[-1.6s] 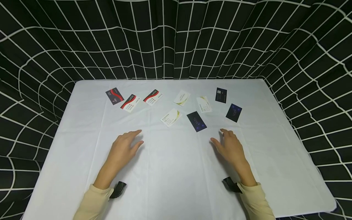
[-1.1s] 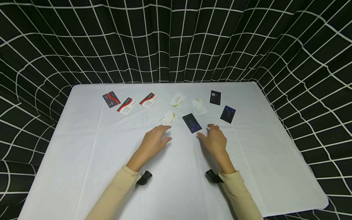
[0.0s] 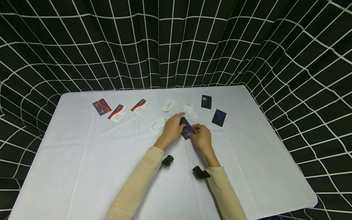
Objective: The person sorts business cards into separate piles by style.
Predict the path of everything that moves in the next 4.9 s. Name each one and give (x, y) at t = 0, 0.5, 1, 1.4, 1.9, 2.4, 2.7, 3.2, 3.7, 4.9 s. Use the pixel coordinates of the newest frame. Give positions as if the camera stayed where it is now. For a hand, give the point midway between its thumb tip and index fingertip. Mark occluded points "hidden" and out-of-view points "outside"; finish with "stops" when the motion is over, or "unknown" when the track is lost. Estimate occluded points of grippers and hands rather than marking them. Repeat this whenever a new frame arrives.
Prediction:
dark purple business card: (186, 128) (184, 130) (173, 133) (153, 136) (124, 141) (115, 143) stops
left hand: (189, 119) (184, 122) (170, 126) (150, 130) (121, 136) (112, 137) (111, 137) (110, 137) (111, 134) (199, 131)
right hand: (193, 132) (193, 131) (184, 129) (164, 132) (136, 136) (127, 138) (127, 138) (128, 139) (132, 138) (223, 113)

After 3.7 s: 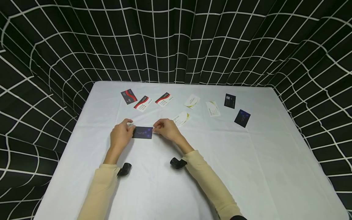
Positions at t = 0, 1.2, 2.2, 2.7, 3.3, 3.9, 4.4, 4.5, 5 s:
dark purple business card: (243, 119) (243, 119) (241, 121) (241, 120) (227, 120) (210, 125) (186, 129) (180, 129) (151, 130)
left hand: (138, 124) (222, 130) (235, 120) (239, 123) (224, 121) (206, 123) (180, 124) (174, 124) (147, 125)
right hand: (157, 129) (248, 114) (246, 118) (245, 114) (236, 116) (222, 120) (197, 125) (192, 125) (164, 127)

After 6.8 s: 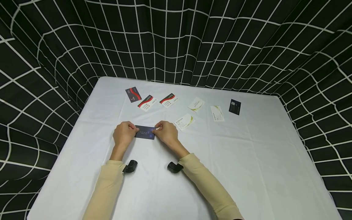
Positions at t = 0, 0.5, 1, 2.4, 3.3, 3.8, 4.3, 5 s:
dark business card with QR code: (235, 107) (235, 107) (235, 107) (235, 108) (238, 112) (242, 114) (239, 116) (229, 123)
left hand: (140, 129) (140, 130) (149, 124) (234, 118) (235, 111) (242, 117) (238, 116) (227, 117)
right hand: (157, 130) (157, 131) (164, 129) (242, 106) (240, 106) (243, 107) (247, 110) (240, 119)

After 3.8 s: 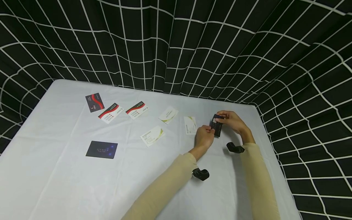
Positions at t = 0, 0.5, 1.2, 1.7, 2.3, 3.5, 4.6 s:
dark business card with QR code: (217, 125) (214, 129) (202, 138) (175, 140) (136, 147) (95, 152) (96, 154)
left hand: (216, 129) (212, 128) (199, 130) (173, 131) (136, 135) (99, 138) (99, 142)
right hand: (219, 118) (223, 122) (214, 131) (190, 133) (154, 138) (117, 143) (118, 144)

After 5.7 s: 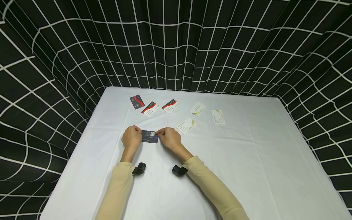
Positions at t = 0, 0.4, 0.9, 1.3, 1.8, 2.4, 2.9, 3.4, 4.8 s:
white and gold business card: (186, 125) (186, 125) (186, 124) (187, 124) (188, 124) (184, 131) (175, 136) stops
left hand: (142, 132) (153, 126) (184, 124) (186, 124) (186, 124) (182, 128) (173, 132) (172, 133) (172, 134)
right hand: (160, 134) (177, 127) (193, 127) (193, 126) (195, 124) (195, 132) (186, 137) (186, 138) (186, 140)

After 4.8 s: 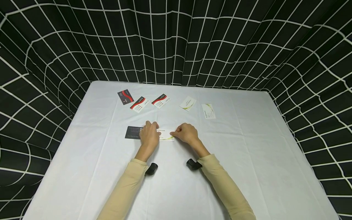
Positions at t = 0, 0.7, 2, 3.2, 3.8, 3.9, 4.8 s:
white and gold business card: (188, 103) (188, 103) (188, 103) (187, 103) (188, 106) (189, 108) (180, 117)
left hand: (163, 131) (163, 131) (181, 124) (181, 103) (186, 105) (188, 107) (179, 119)
right hand: (177, 136) (177, 136) (185, 129) (193, 104) (192, 101) (193, 101) (190, 113)

